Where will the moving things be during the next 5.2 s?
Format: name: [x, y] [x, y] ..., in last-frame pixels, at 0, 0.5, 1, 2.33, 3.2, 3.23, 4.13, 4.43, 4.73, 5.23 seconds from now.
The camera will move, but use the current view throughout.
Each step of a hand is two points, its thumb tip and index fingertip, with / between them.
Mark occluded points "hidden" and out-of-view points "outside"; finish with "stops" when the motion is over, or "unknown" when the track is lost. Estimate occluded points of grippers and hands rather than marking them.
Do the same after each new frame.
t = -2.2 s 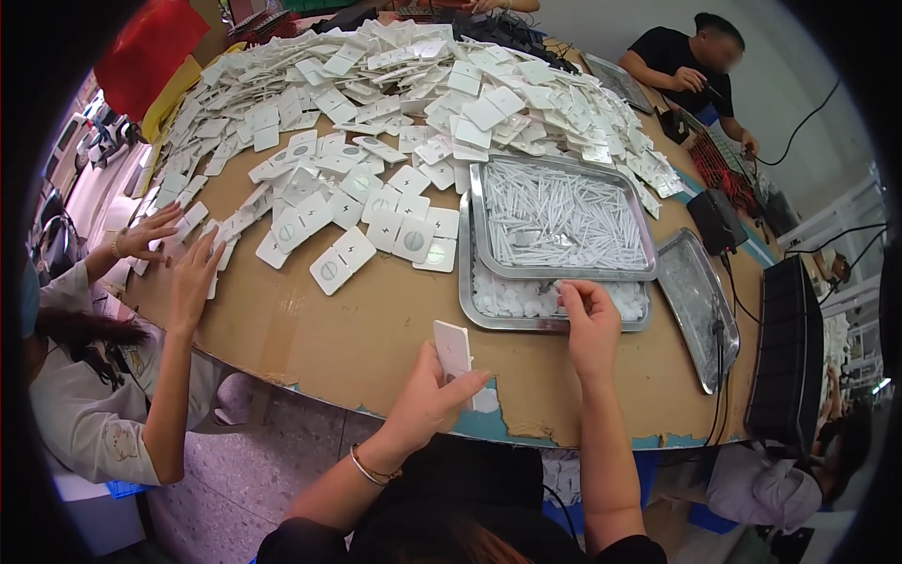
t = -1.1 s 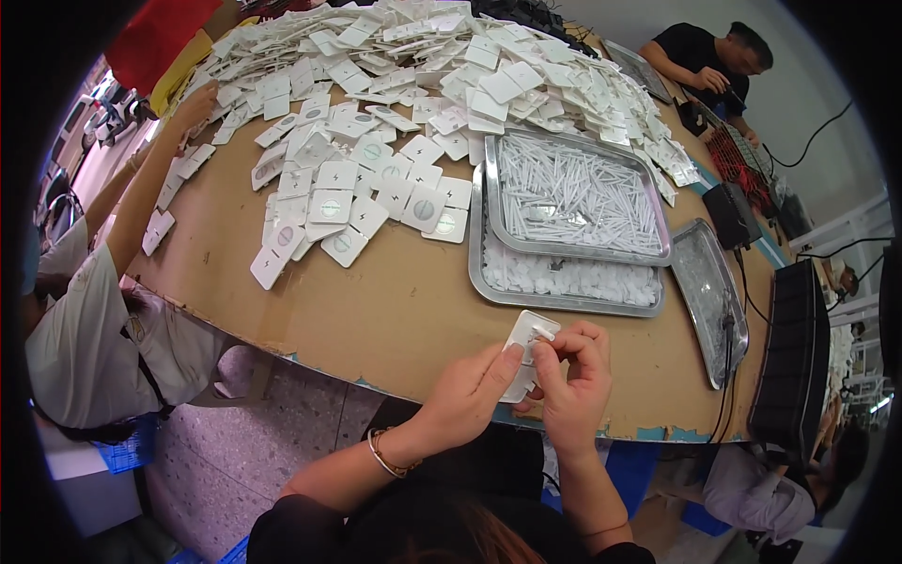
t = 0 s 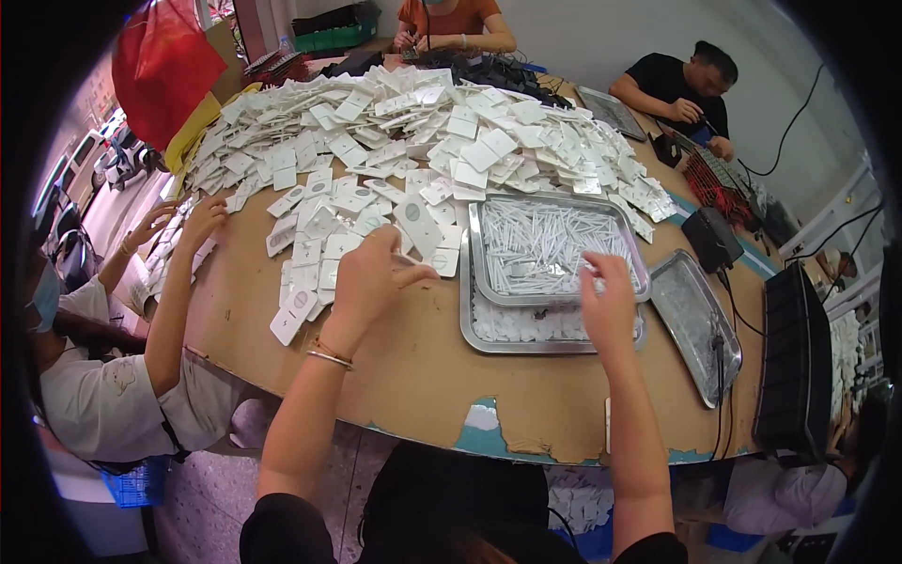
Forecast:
white plastic plate: [417, 226] [443, 302] [505, 345] [447, 377] [463, 408] [464, 412] [471, 421] [480, 419] [552, 419] [586, 399]
white plastic plate: [358, 297] [358, 297] [358, 297] [358, 297] [358, 297] [358, 297] [358, 297] [358, 297] [358, 297] [375, 292]
small white plastic clip: hidden hidden hidden [530, 316] [539, 404] [537, 405] hidden hidden hidden hidden
left hand: [429, 274]/[401, 252] [430, 308]/[427, 299] [494, 360]/[498, 337] [450, 374]/[459, 360] [464, 407]/[526, 387] [464, 411]/[527, 392] [467, 392]/[512, 417] [480, 405]/[510, 423] [488, 371]/[462, 362] [374, 288]/[367, 273]
right hand: [585, 277]/[587, 261] [547, 241]/[545, 239] [515, 371]/[514, 355] [532, 321]/[535, 319] [546, 408]/[546, 406] [545, 410]/[544, 409] [506, 411]/[515, 408] [498, 414]/[523, 387] [575, 401]/[576, 381] [577, 388]/[591, 359]

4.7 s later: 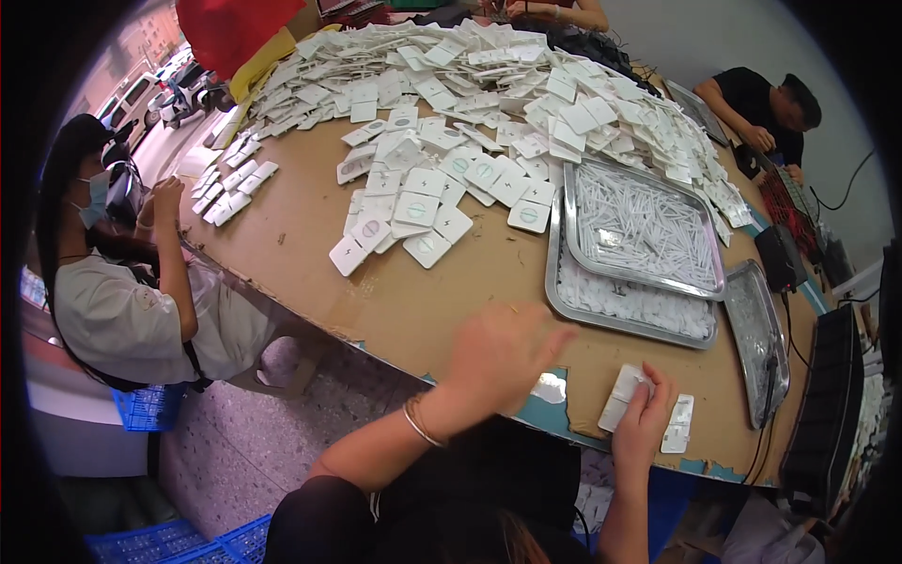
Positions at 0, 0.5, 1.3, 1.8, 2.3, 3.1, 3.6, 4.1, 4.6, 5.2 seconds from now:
white plastic plate: [624, 398] [658, 382] stops
white plastic plate: [437, 235] [456, 232] [546, 320] [531, 319] [522, 321] [561, 357] [568, 375] [521, 361] [515, 355] [548, 374]
small white plastic clip: hidden hidden hidden hidden hidden hidden hidden [605, 297] [608, 346] [586, 385]
left hand: [566, 335]/[538, 322] [455, 228]/[448, 212] [525, 290]/[559, 305] [501, 288]/[540, 300] [495, 293]/[533, 304] [527, 335]/[565, 348] [553, 370]/[566, 379] [525, 370]/[535, 349] [530, 380]/[533, 343] [526, 357]/[574, 378]
right hand: [637, 387]/[642, 367] [640, 374]/[659, 346] [622, 232]/[630, 238] [581, 236]/[591, 235] [586, 244]/[590, 248] [572, 377]/[578, 367] [574, 387]/[577, 384] [608, 303]/[612, 295] [615, 349]/[620, 342] [588, 395]/[589, 382]

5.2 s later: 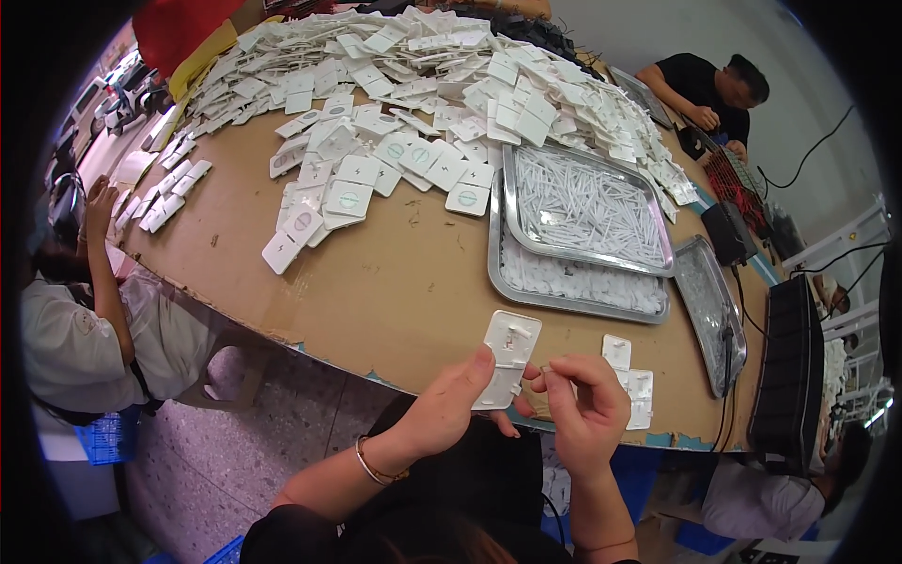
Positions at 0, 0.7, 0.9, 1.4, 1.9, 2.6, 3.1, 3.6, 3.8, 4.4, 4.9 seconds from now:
white plastic plate: [505, 361] [521, 369] [527, 369] [572, 358] [585, 360] stops
white plastic plate: [420, 155] [420, 155] [420, 155] [433, 173] [447, 193] [525, 295] [511, 336] [510, 368] [496, 362] [469, 341] [503, 378]
thin white plastic pin: hidden hidden hidden hidden [532, 211] [524, 306] hidden hidden hidden hidden hidden
left hand: [478, 345]/[530, 363] [510, 378]/[529, 392] [522, 372]/[530, 385] [449, 187]/[452, 144] [457, 185]/[440, 173] [519, 323]/[528, 292] [501, 344]/[505, 331] [506, 391]/[505, 380] [491, 378]/[493, 365] [461, 343]/[478, 334] [497, 383]/[516, 376]
right hand: [547, 380]/[548, 366] [527, 368]/[549, 345] [535, 365]/[553, 337] [548, 377]/[557, 349] [543, 209]/[556, 213] [547, 322]/[548, 313] [519, 356]/[527, 353] [523, 393]/[537, 382] [525, 383]/[529, 373] [578, 286]/[576, 280] [532, 390]/[539, 379]

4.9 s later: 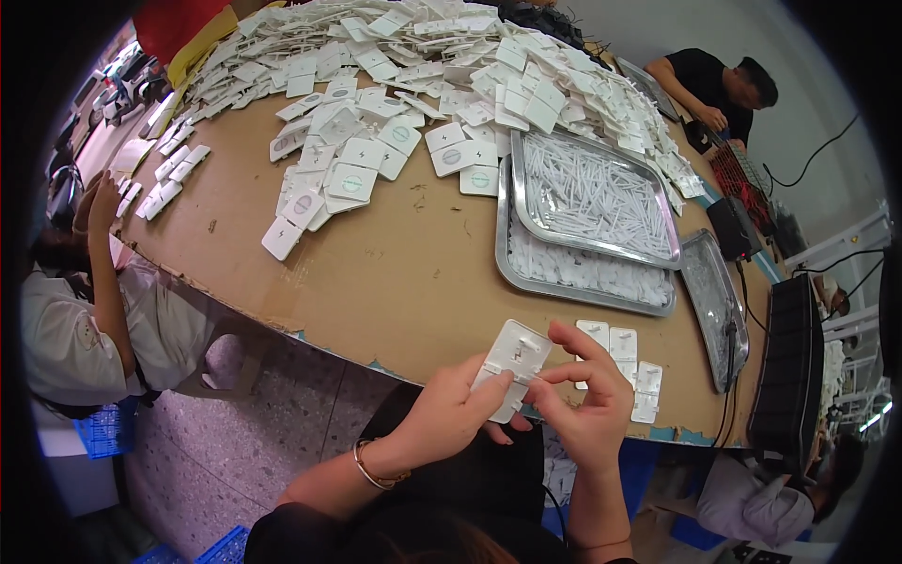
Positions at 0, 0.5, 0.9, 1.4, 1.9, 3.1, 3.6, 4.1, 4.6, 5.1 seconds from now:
white plastic plate: [512, 369] [516, 378] [511, 410] [495, 423] [496, 438] [567, 356] stops
white plastic plate: [448, 149] [448, 149] [448, 149] [448, 149] [448, 149] [440, 142] [506, 218] [548, 308] [545, 341] [542, 347]
left hand: [505, 374]/[524, 367] [511, 399]/[514, 399] [500, 421]/[508, 412] [490, 430]/[495, 426] [499, 437]/[499, 422] [467, 153]/[415, 138] [517, 217]/[512, 212] [549, 334]/[552, 321] [538, 348]/[540, 355] [510, 339]/[541, 339]
right hand: [541, 382]/[548, 371] [537, 374]/[563, 358] [534, 427]/[543, 400] [508, 425]/[535, 412] [528, 425]/[556, 401] [603, 245]/[608, 238] [597, 198]/[601, 198] [569, 336]/[573, 325] [555, 357]/[569, 339] [545, 373]/[557, 354]

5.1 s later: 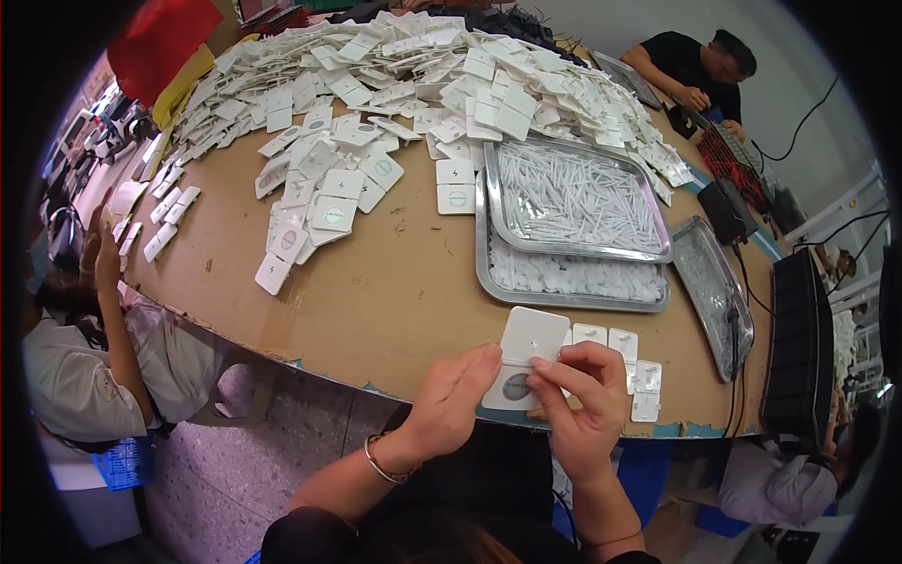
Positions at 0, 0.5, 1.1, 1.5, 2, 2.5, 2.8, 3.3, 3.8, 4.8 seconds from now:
white plastic plate: [526, 358] [534, 372] [532, 407] [504, 387] [493, 366] [534, 342] [516, 338] [514, 348] [522, 355] hidden
small white plastic clip: hidden hidden hidden hidden [559, 267] [572, 269] [587, 294] hidden hidden hidden
left hand: [490, 354]/[524, 350] [509, 376]/[524, 373] [519, 419]/[521, 403] [497, 395]/[496, 384] [487, 371]/[497, 353] [538, 364]/[506, 305] [525, 355]/[497, 297] [514, 356]/[507, 340] [522, 368]/[511, 347] [521, 309]/[487, 299]
right hand: [532, 383]/[540, 364] [541, 392]/[554, 382] [538, 423]/[541, 409] [534, 391]/[531, 386] [569, 271]/[573, 267] [574, 277]/[578, 263] [590, 296]/[591, 291] [547, 355]/[550, 350] [541, 357]/[552, 345] [600, 293]/[600, 280]

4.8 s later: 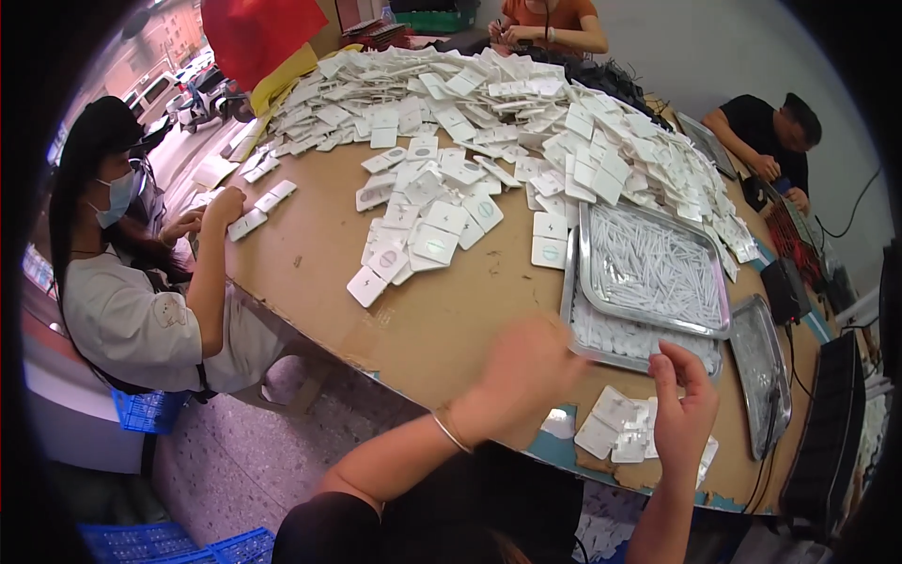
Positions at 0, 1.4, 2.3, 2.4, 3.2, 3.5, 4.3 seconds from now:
white plastic plate: [440, 233] [587, 381] [557, 387] [559, 388] [542, 393] [531, 397] [572, 436]
left hand: [584, 362]/[554, 348] [578, 389]/[584, 379] [545, 395]/[548, 391] [544, 391]/[549, 388] [547, 382]/[559, 372] [532, 389]/[573, 385] [554, 398]/[597, 422]
right hand: [658, 358]/[659, 346] [596, 405]/[607, 387] [609, 373]/[612, 366] [618, 360]/[622, 350] [644, 346]/[644, 343] [610, 428]/[614, 430] [616, 438]/[622, 423]

